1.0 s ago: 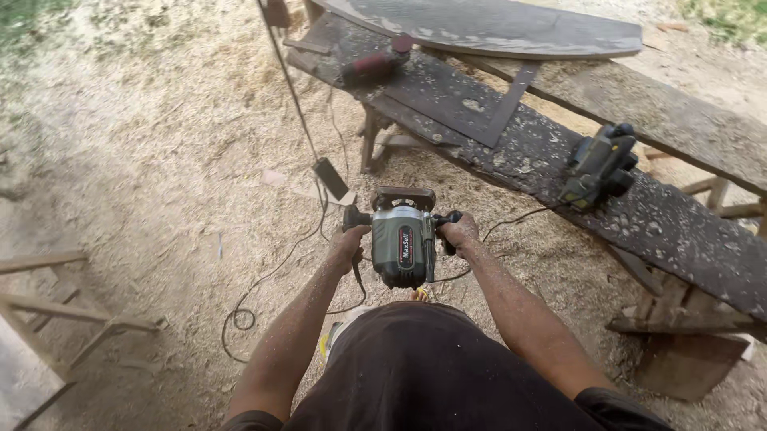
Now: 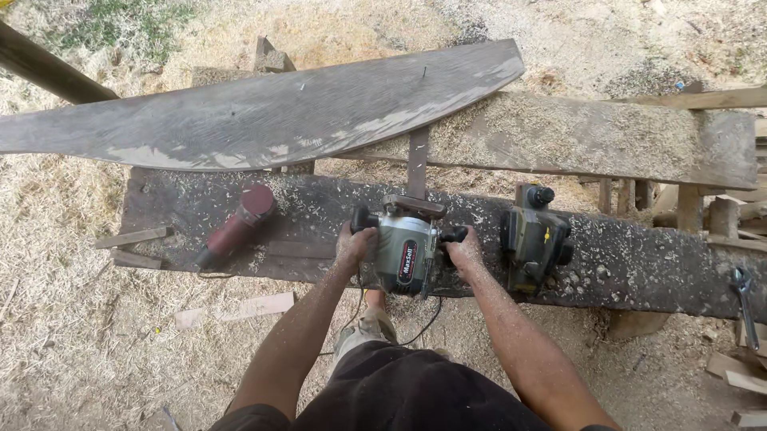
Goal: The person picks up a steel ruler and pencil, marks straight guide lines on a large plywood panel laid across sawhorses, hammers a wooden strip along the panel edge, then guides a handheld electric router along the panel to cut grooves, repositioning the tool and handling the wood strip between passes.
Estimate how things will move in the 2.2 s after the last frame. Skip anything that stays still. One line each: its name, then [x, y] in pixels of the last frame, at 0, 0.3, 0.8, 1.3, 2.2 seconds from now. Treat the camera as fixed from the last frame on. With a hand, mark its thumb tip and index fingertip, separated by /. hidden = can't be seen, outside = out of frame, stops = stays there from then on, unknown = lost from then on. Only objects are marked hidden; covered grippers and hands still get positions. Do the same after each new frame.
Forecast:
green and silver electric router: [407, 249] [397, 248] [382, 245] [382, 245] hidden
left hand: [376, 226]/[364, 221] [367, 230]/[352, 215] [340, 246]/[318, 243] [298, 388]/[297, 386] outside
right hand: [442, 242]/[456, 224] [435, 246]/[449, 220] [419, 221]/[422, 211] [304, 372]/[302, 362] outside

